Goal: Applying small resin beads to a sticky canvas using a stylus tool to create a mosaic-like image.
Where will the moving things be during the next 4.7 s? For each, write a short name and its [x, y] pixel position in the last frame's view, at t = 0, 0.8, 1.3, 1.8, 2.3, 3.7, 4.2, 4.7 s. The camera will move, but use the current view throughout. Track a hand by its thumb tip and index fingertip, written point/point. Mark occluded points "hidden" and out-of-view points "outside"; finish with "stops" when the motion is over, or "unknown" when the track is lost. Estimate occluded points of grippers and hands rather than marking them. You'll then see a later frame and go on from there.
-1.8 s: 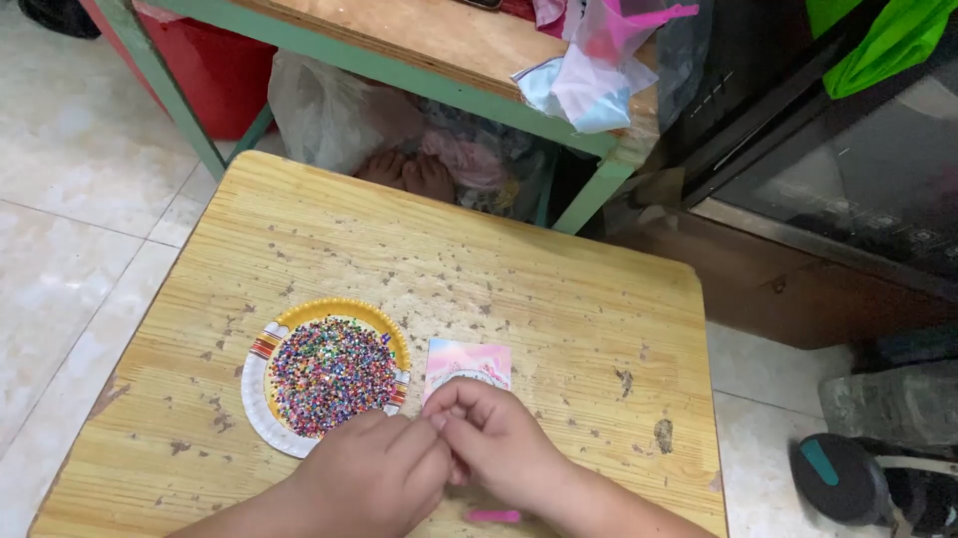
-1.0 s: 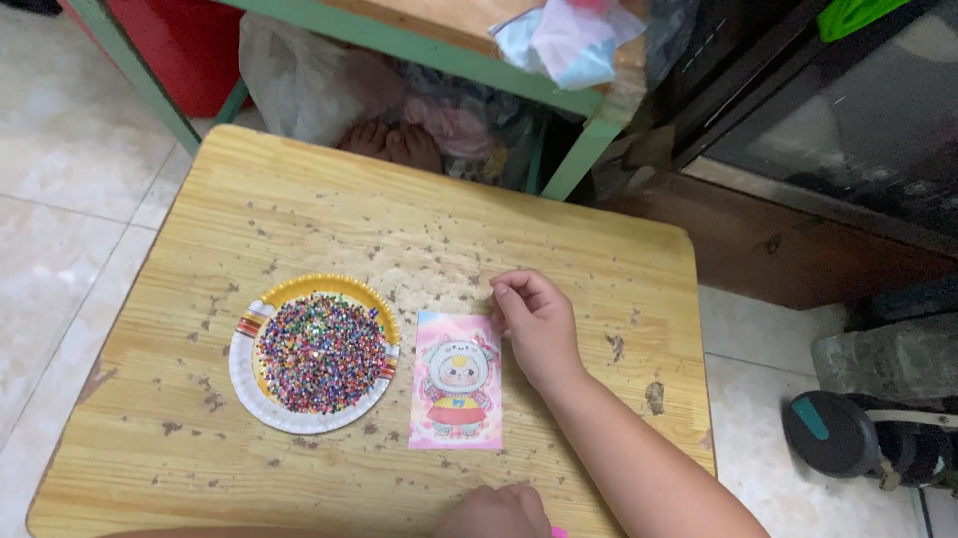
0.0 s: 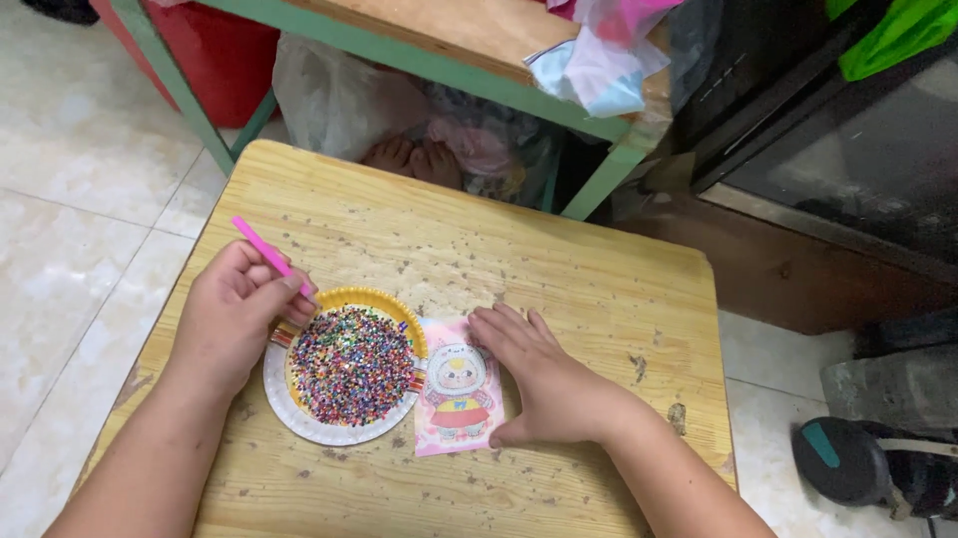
pink stylus pen: [274, 259] [295, 273] [289, 270] [301, 268] [313, 272] [319, 290] [325, 320] [321, 297]
left hand: [302, 275]/[291, 274] [306, 289]/[291, 274] [314, 285]/[298, 274] [324, 283]/[308, 273] [326, 293]/[318, 281] [328, 295]/[340, 308] [333, 323]/[329, 345] [342, 322]/[339, 311]
right hand: [491, 451]/[467, 322] [479, 446]/[460, 316] [490, 360]/[484, 287] [513, 300]/[506, 280] [483, 385]/[467, 302] [480, 372]/[467, 304] [478, 369]/[467, 304] [480, 365]/[468, 302]

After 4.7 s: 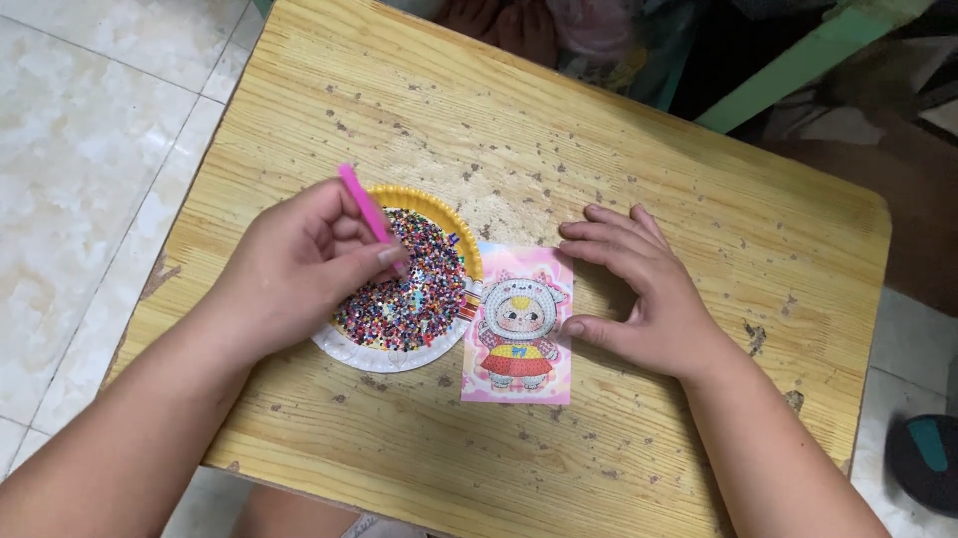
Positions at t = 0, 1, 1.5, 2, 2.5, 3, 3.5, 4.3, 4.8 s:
pink stylus pen: [374, 221] [359, 217] [356, 216] [369, 223] [379, 233] [380, 232] [382, 233] [387, 283] [351, 223]
left hand: [400, 254]/[396, 240] [374, 230]/[377, 232] [374, 236]/[376, 231] [383, 242]/[388, 239] [391, 255]/[391, 249] [397, 256]/[395, 250] [399, 259]/[397, 253] [399, 304]/[396, 325] [371, 240]/[386, 247]

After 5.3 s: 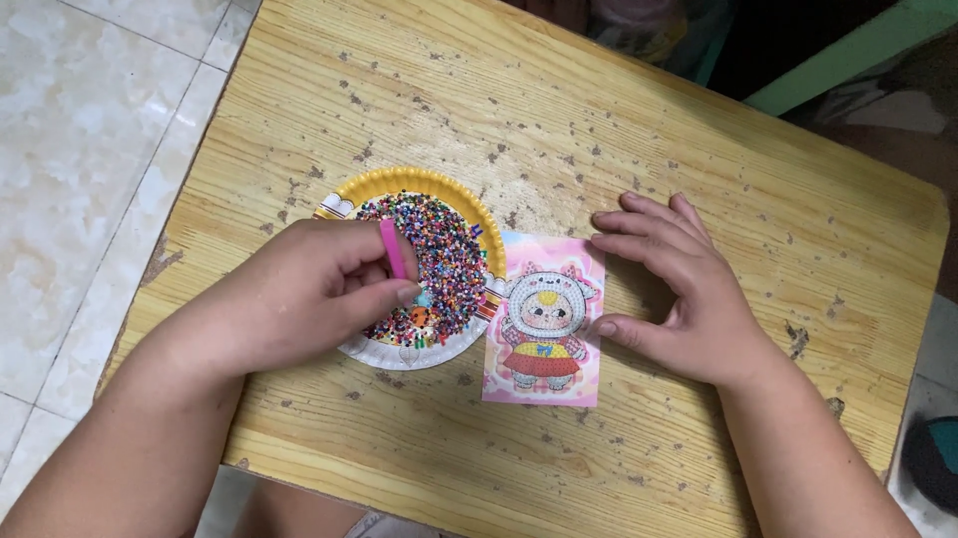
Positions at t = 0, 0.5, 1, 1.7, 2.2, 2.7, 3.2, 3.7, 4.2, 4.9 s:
pink stylus pen: [397, 259] [400, 269] [397, 264] [404, 241] [528, 225] [525, 228] [527, 229] [532, 232] [447, 155] [391, 208]
left hand: [410, 290]/[398, 301] [413, 299]/[399, 307] [412, 294]/[399, 305] [424, 268]/[430, 271] [544, 254]/[533, 243] [539, 260]/[528, 245] [540, 263]/[531, 245] [544, 262]/[534, 250] [480, 205]/[485, 202] [415, 237]/[407, 247]
right hand: [596, 328]/[593, 242] [596, 327]/[592, 242] [597, 328]/[592, 242] [594, 331]/[592, 246] [583, 377]/[584, 248] [582, 375]/[583, 251] stops

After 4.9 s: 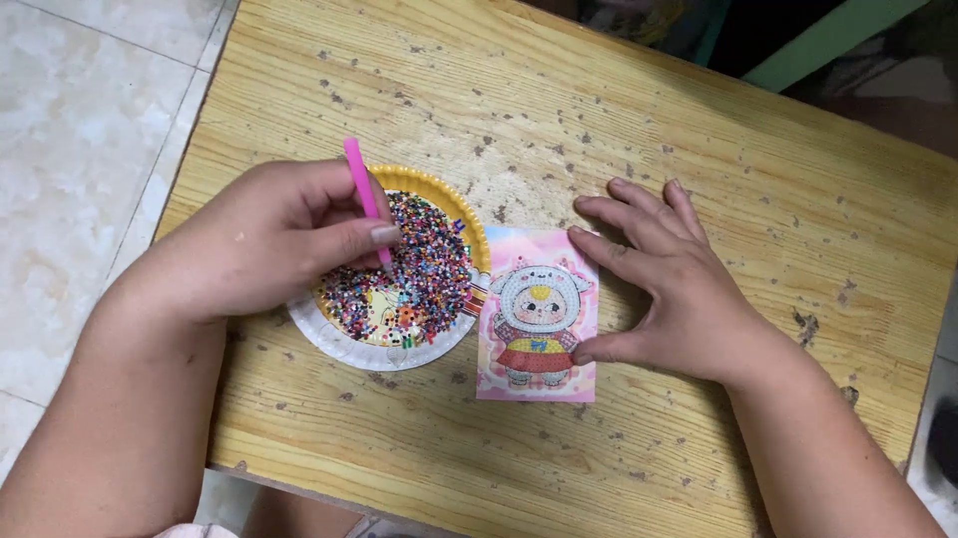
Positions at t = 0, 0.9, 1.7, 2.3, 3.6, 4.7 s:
pink stylus pen: [368, 205] [342, 299] [336, 296] [347, 304] [509, 228] [389, 172]
left hand: [394, 233]/[387, 244] [374, 323]/[367, 319] [373, 319]/[368, 316] [378, 313]/[367, 315] [526, 256]/[518, 241] [440, 201]/[440, 194]

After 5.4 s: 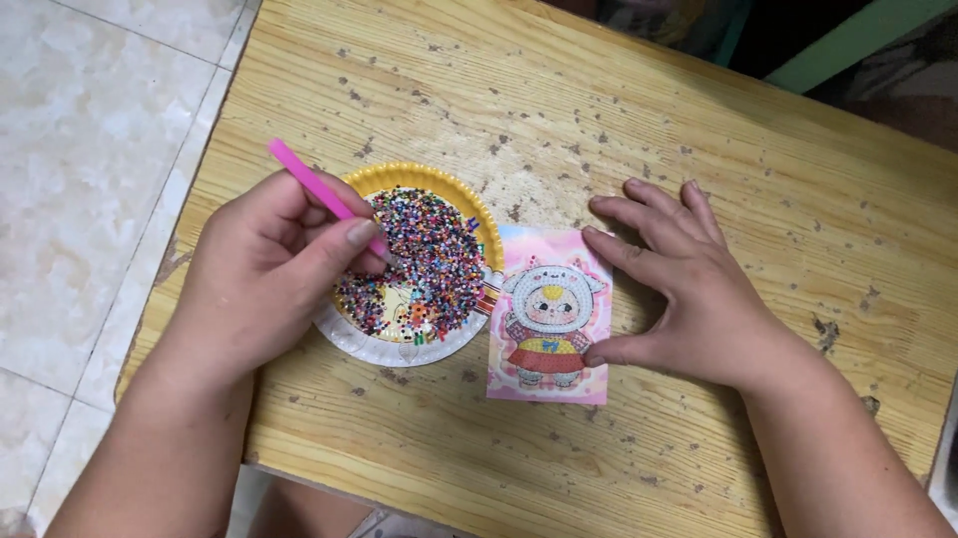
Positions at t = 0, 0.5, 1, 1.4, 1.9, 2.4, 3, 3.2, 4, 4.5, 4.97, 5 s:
pink stylus pen: [332, 202] [372, 245] [385, 271] [394, 278] [389, 273] [376, 250] [379, 263] [372, 250] [528, 232] stops
left hand: [368, 230]/[369, 219] [395, 283]/[388, 287] [407, 302]/[387, 315] [419, 311]/[409, 318] [417, 305]/[407, 312] [410, 282]/[408, 278] [407, 288]/[408, 285] [408, 282]/[403, 276] [543, 260]/[540, 250] [552, 259]/[541, 251] stops

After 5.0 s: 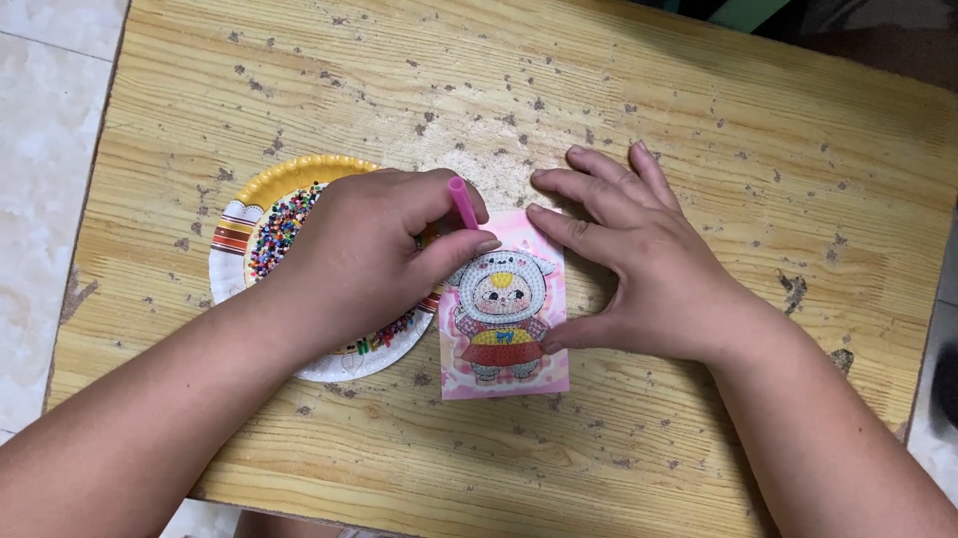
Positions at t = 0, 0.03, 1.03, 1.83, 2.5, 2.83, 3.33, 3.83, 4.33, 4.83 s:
pink stylus pen: [465, 209] [465, 209] [466, 211] [461, 221] [465, 218] [457, 210] [75, 80] [182, 109] [161, 252] [196, 329]
left hand: [491, 241]/[476, 230] [490, 242]/[476, 231] [494, 242]/[473, 232] [493, 250]/[475, 240] [495, 246]/[479, 234] [493, 245]/[478, 237] [112, 70]/[113, 63] [272, 136]/[264, 135] [224, 260]/[224, 239] [252, 330]/[250, 323]
right hand: [544, 348]/[524, 218] [545, 348]/[524, 218] [544, 347]/[522, 219] [544, 350]/[524, 220] [545, 348]/[525, 219] [547, 352]/[524, 218] [546, 355]/[528, 201] [545, 359]/[546, 220] [547, 362]/[541, 196] [554, 358]/[535, 218]

